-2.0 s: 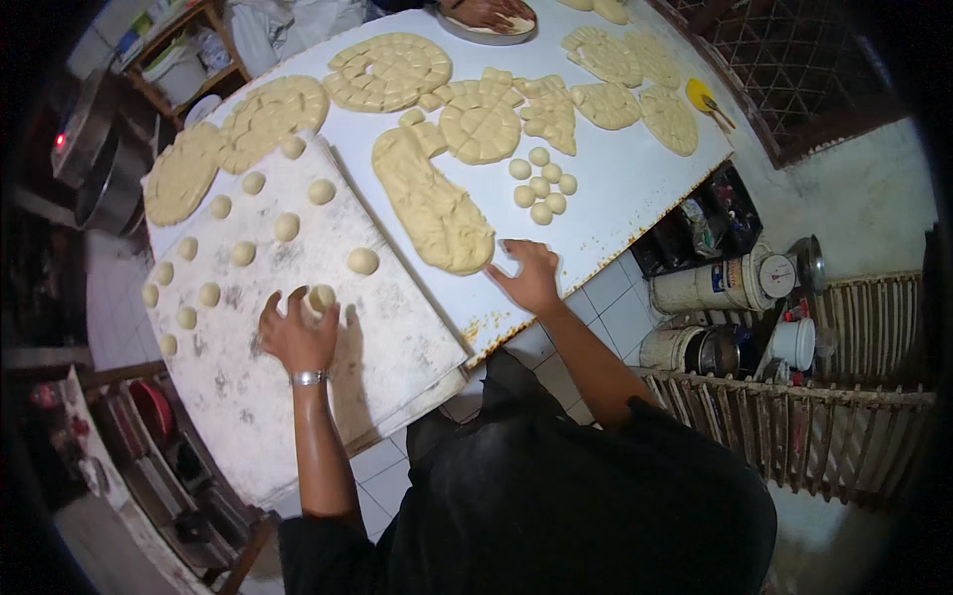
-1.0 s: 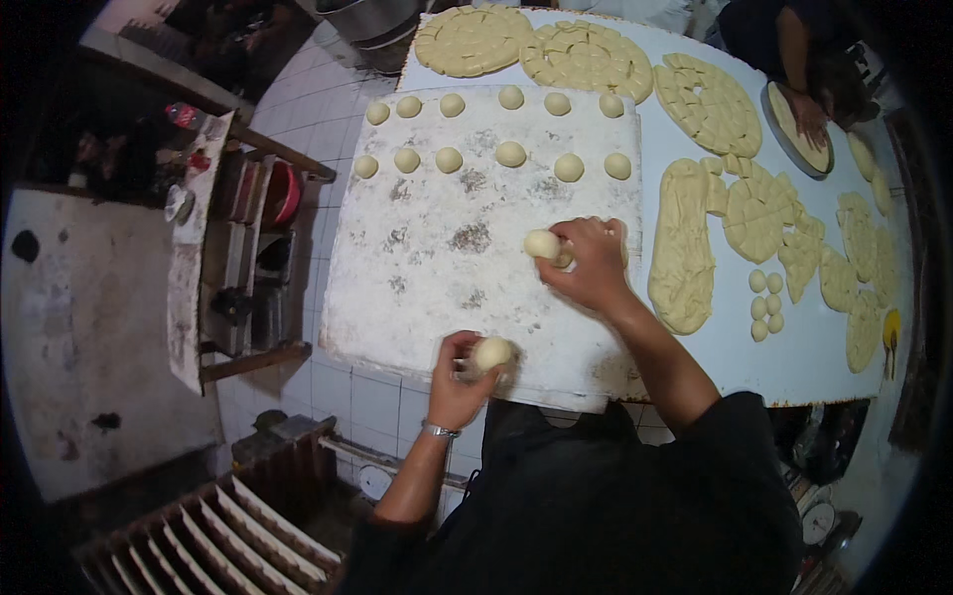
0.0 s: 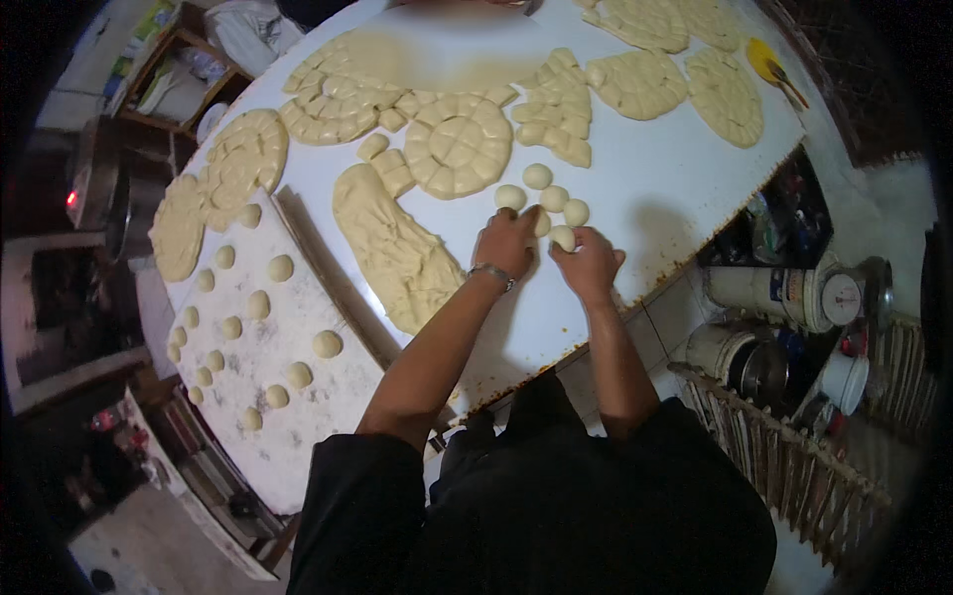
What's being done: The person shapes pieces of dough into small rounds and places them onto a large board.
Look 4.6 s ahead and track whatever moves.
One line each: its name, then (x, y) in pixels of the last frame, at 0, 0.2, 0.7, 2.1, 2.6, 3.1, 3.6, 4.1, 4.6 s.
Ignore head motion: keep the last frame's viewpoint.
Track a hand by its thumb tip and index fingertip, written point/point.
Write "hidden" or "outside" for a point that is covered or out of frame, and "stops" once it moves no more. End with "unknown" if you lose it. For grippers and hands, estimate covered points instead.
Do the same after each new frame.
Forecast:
small dough ball: (563, 237) (605, 247) (230, 413) stops
small dough ball: (539, 223) (538, 235) (251, 479) (225, 421) stops
small dough ball: (511, 196) (511, 196) (511, 196) (531, 284) (350, 435) (356, 429) (356, 429) (359, 432) (335, 407)
small dough ball: (554, 198) (554, 198) (554, 198) (554, 222) (395, 412) (394, 405) (394, 405) (385, 415) (310, 419)
left hand: (521, 247)/(525, 211) (526, 248)/(525, 230) (273, 475)/(251, 469) (535, 296)/(516, 269) (368, 443)/(343, 430) (392, 428)/(357, 415) (585, 228)/(566, 186) (361, 443)/(341, 420) (320, 380)/(301, 352)
right hand: (552, 248)/(573, 240) (585, 258)/(592, 242) (242, 420)/(229, 405) (538, 241)/(545, 217) (403, 428)/(396, 404) (452, 397)/(455, 337) (587, 228)/(609, 197) (401, 423)/(382, 398) (341, 345)/(346, 306)

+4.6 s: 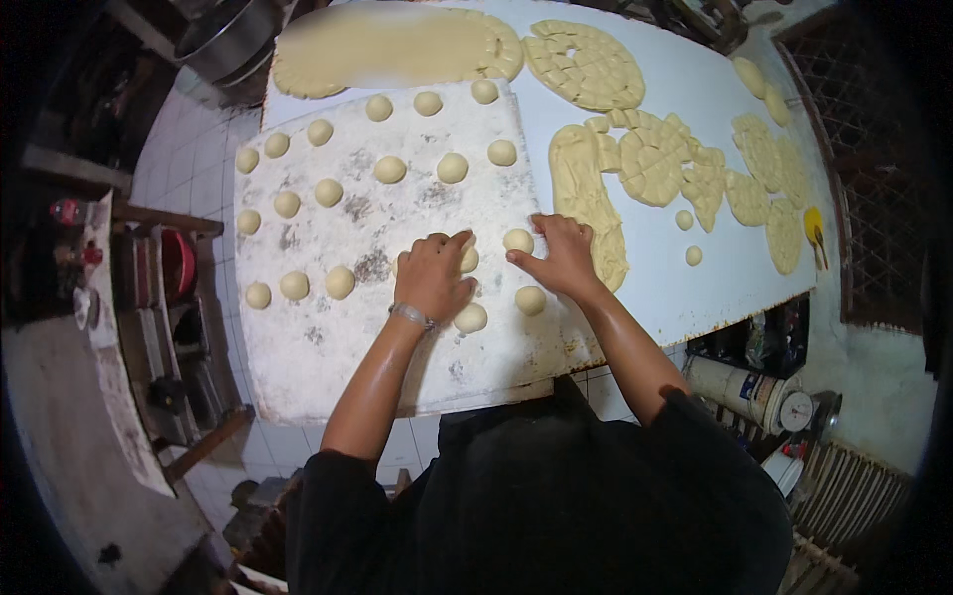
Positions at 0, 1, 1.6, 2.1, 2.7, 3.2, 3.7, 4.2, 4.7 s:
small dough ball: (518, 242) hidden (523, 219) stops
small dough ball: (466, 257) (468, 232) stops
small dough ball: (340, 281) hidden (349, 250) stops
small dough ball: (295, 284) (295, 284) (304, 266) stops
small dough ball: (685, 220) (685, 220) (685, 220) (685, 220) (685, 220) (685, 220) (685, 220) (684, 208) (363, 352)
small dough ball: (694, 256) (694, 256) (694, 256) (694, 256) (694, 256) (694, 256) (694, 256) (688, 250) (436, 322)
left hand: (468, 283)/(462, 246) (401, 279)/(385, 231) (306, 282)/(303, 255) (268, 293)/(259, 268) (253, 235)/(245, 207) (250, 239)/(229, 207) (556, 302)/(556, 254) (680, 232)/(679, 212) (373, 369)/(345, 336)
right hand: (512, 259)/(532, 227) (447, 254)/(460, 211) (355, 268)/(352, 240) (302, 283)/(301, 257) (292, 214)/(293, 182) (328, 217)/(334, 170) (674, 285)/(693, 288) (668, 257)/(674, 247) (440, 338)/(439, 303)

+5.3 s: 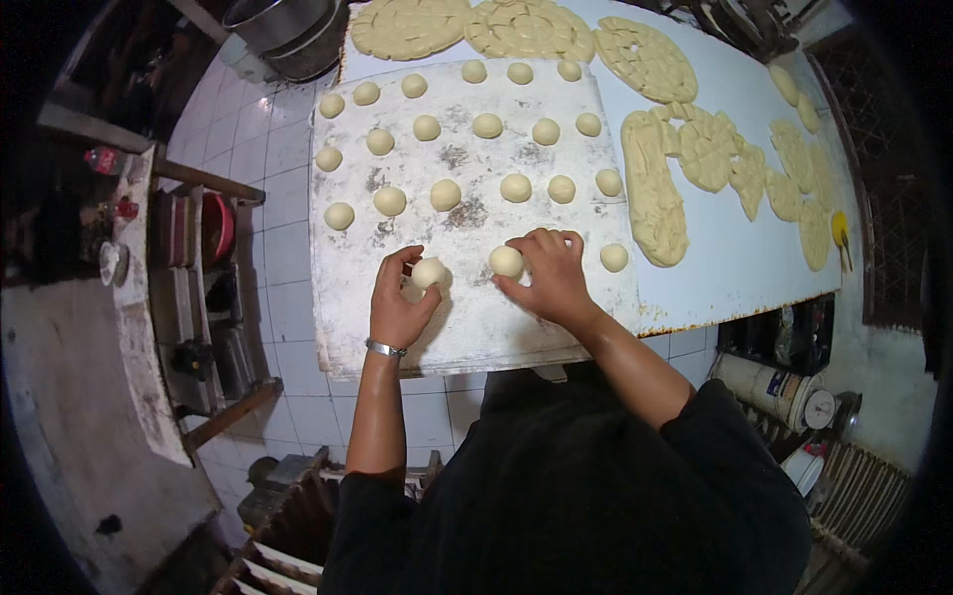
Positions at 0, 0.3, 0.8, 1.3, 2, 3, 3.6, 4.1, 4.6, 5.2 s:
small dough ball: (614, 257) (592, 241) hidden hidden (615, 258) stops
small dough ball: (429, 272) (432, 284) (442, 266) (435, 266) (455, 266) stops
small dough piece: hidden hidden hidden hidden hidden hidden (720, 235) (731, 241) (738, 218) (728, 226)
small dough piece: hidden hidden hidden hidden hidden hidden (652, 299) (663, 305) (705, 280) (769, 268)
left hand: (430, 290)/(414, 250) (431, 297)/(417, 260) (437, 289)/(425, 249) (429, 283)/(421, 252) (681, 248)/(671, 247) (697, 282)/(684, 272) (648, 287)/(642, 293) (648, 303)/(641, 305) (683, 302)/(679, 290) (684, 184)/(664, 159)
right hand: (499, 282)/(511, 249) (567, 256)/(587, 235) (539, 288)/(559, 243) (544, 284)/(569, 241) (702, 228)/(703, 227) (725, 283)/(731, 263) (704, 239)/(708, 230) (714, 239)/(718, 234) (722, 227)/(731, 214) (737, 280)/(742, 277)

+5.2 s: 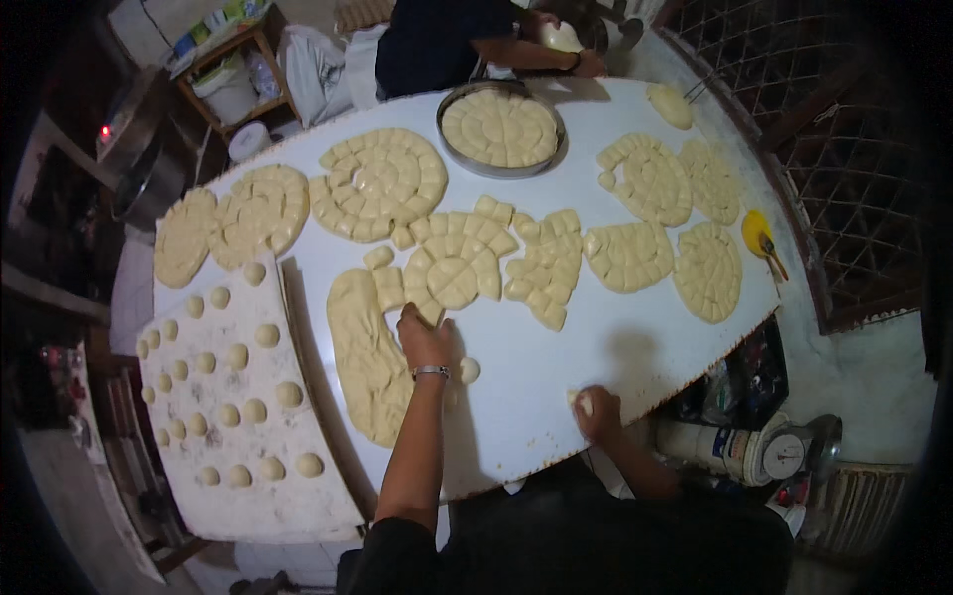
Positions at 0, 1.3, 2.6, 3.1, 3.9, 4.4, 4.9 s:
small dough piece: (582, 402) (467, 368) stops
small dough piece: hidden (618, 318) (491, 358) stops
small dough piece: hidden (384, 478) (604, 385) (576, 394) (617, 301) (525, 344) (509, 346)
small dough piece: hidden hidden (401, 303) (511, 472) (394, 462) (430, 483) (601, 389)
left hand: (446, 321)/(409, 303) (385, 463)/(382, 471) (417, 309)/(400, 295) (509, 468)/(489, 467) (397, 448)/(393, 463) (438, 480)/(421, 470) (394, 302)/(381, 294)
right hand: (569, 405)/(579, 398) (605, 316)/(610, 313) (597, 407)/(609, 384) (570, 405)/(573, 388) (604, 299)/(608, 294) (520, 361)/(528, 331) (590, 387)/(595, 381)

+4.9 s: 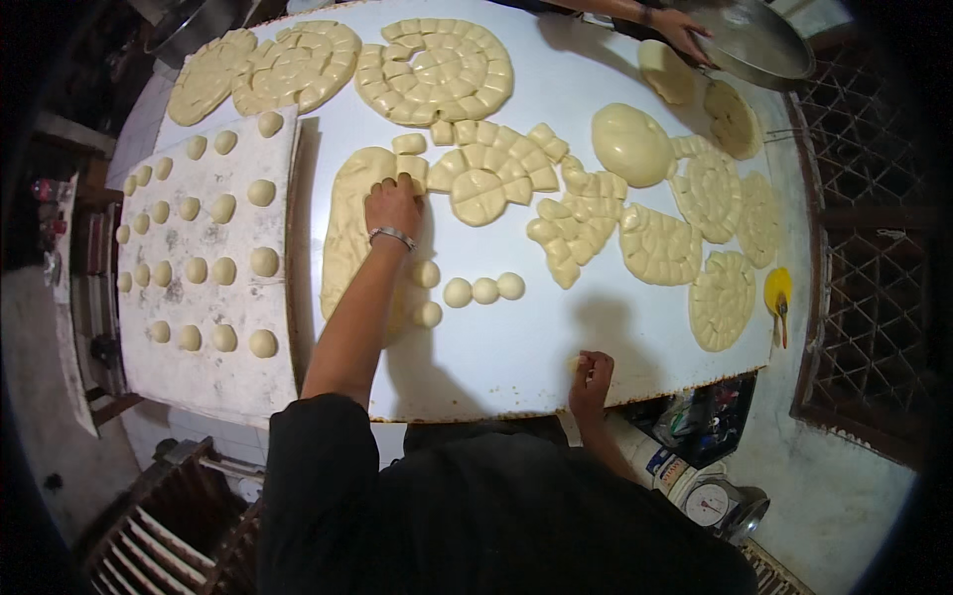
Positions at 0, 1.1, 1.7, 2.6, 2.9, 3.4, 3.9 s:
small dough piece: (581, 364) (629, 291) (458, 260) stops
small dough piece: (410, 178) (343, 379) (374, 390) (599, 359) (609, 336) (595, 321) (612, 303)
small dough piece: (412, 165) (412, 165) (412, 165) (439, 365) (449, 380) (433, 381) (354, 383)
left hand: (408, 198)/(397, 186) (346, 360)/(337, 372) (391, 393)/(383, 390) (427, 364)/(429, 362) (448, 364)/(429, 372) (430, 369)/(415, 373) (358, 364)/(353, 374)
right hand: (571, 358)/(577, 354) (615, 283)/(621, 277) (471, 287)/(486, 253) (576, 357)/(588, 351) (584, 332)/(592, 327) (577, 313)/(585, 308) (603, 316)/(606, 296)

